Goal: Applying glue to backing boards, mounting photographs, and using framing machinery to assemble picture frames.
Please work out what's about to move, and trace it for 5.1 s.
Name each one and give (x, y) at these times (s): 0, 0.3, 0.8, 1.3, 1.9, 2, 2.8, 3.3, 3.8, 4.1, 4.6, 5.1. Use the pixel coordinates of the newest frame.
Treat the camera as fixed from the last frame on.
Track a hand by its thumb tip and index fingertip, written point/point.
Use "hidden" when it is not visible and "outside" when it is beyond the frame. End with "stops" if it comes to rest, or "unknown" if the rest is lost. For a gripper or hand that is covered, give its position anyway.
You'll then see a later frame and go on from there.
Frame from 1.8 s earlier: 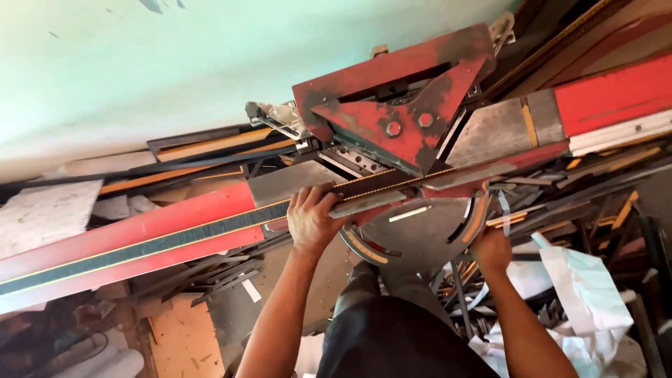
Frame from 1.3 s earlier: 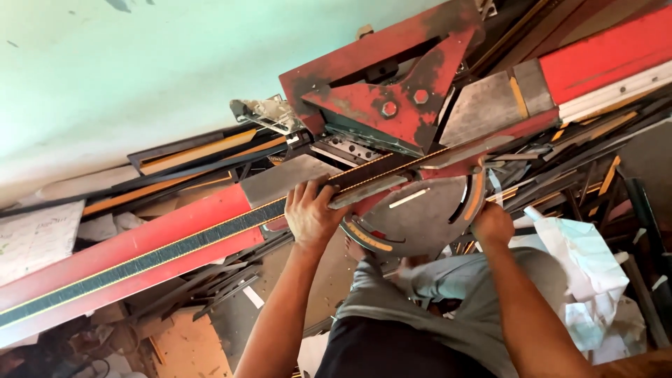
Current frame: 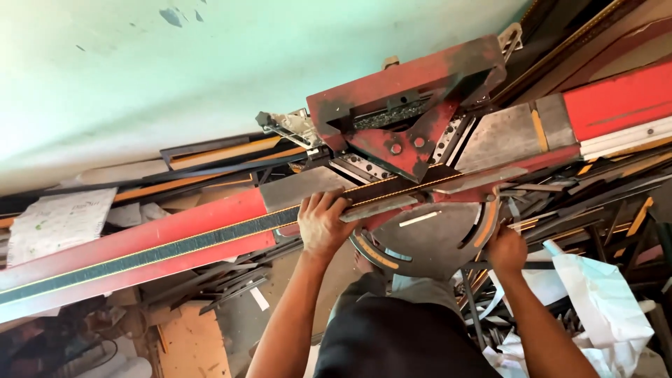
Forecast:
long black frame moulding with gold edges: (210, 237) (216, 235) (207, 237) (208, 238) (217, 239) (220, 243) (197, 255) (203, 250) (210, 245) stops
cutter lever with red ball knob: (506, 248) (516, 227) (528, 219) (515, 224) (515, 224) (515, 224) (515, 234) (495, 261) (494, 262) (490, 265) (503, 251) (507, 248)
short black moulding offcut: hidden hidden (441, 174) (444, 166) (568, 150) (538, 210) (429, 241) stops
left hand: (355, 218)/(347, 204) (356, 217)/(348, 203) (359, 220)/(347, 207) (362, 215)/(347, 202) stops
right hand: (494, 220)/(497, 234) (500, 202)/(503, 217) (521, 188)/(522, 195) (453, 168)/(448, 157) (578, 155)/(579, 146) (546, 216)/(545, 203) (507, 215)/(506, 211) (483, 235)/(485, 249) (482, 236)/(483, 251) (481, 238)/(482, 253) (490, 225)/(494, 242) (491, 224)/(497, 239)

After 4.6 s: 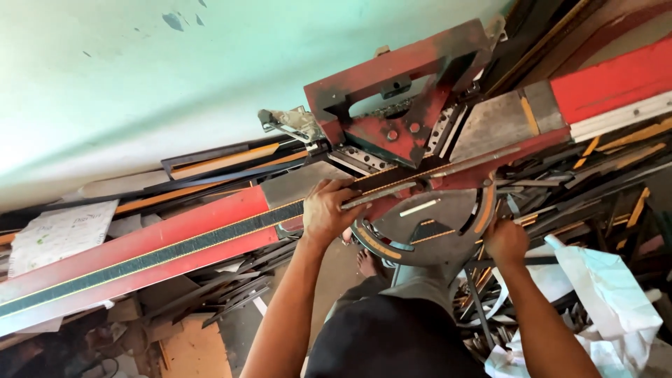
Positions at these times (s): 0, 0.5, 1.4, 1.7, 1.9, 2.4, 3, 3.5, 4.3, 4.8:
long black frame moulding with gold edges: (210, 238) (213, 237) (219, 235) (219, 235) (221, 236) (220, 236) (222, 236) (227, 232) (218, 236) (186, 251)
cutter lever with red ball knob: (505, 239) (509, 237) (513, 227) (507, 241) (516, 224) (519, 208) (511, 207) stops
short black moulding offcut: hidden hidden hidden hidden hidden hidden (447, 160) (462, 146) (464, 145) (452, 153)
left hand: (367, 206)/(358, 194) (367, 205)/(358, 194) (366, 205)/(356, 194) (365, 206)/(358, 195) (366, 206)/(356, 195) (364, 203)/(356, 193) (368, 204)/(357, 195) (366, 205)/(353, 195) (367, 206)/(348, 178) (362, 211)/(351, 175)
right hand: (491, 215)/(495, 233) (492, 215)/(498, 229) (494, 204)/(501, 220) (494, 213)/(499, 225) (499, 199)/(505, 210) (502, 185)/(509, 192) (475, 132)/(473, 122) (463, 158)/(458, 147) (457, 157)/(448, 142) (455, 161)/(442, 155)

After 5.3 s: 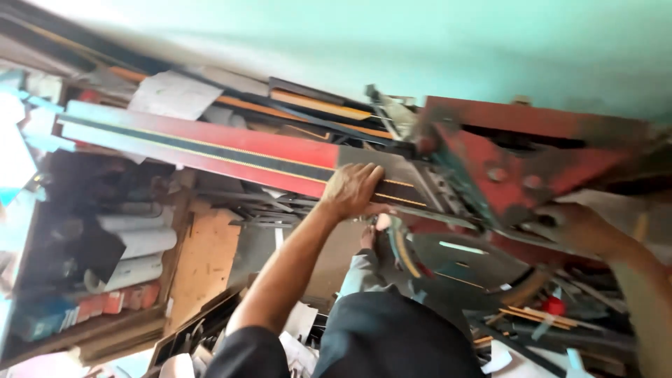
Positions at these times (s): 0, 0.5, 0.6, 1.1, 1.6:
long black frame moulding with gold edges: (226, 154) (239, 93) (301, 91) (279, 105) (279, 105)
left hand: (391, 212)/(376, 178) (374, 120)/(361, 97) (397, 120)/(389, 93) (379, 172)/(377, 155) (440, 204)/(449, 188)
right hand: (529, 231)/(530, 221) (508, 187)/(500, 164) (476, 151)/(466, 134) (539, 204)/(530, 191) (525, 224)/(512, 214)

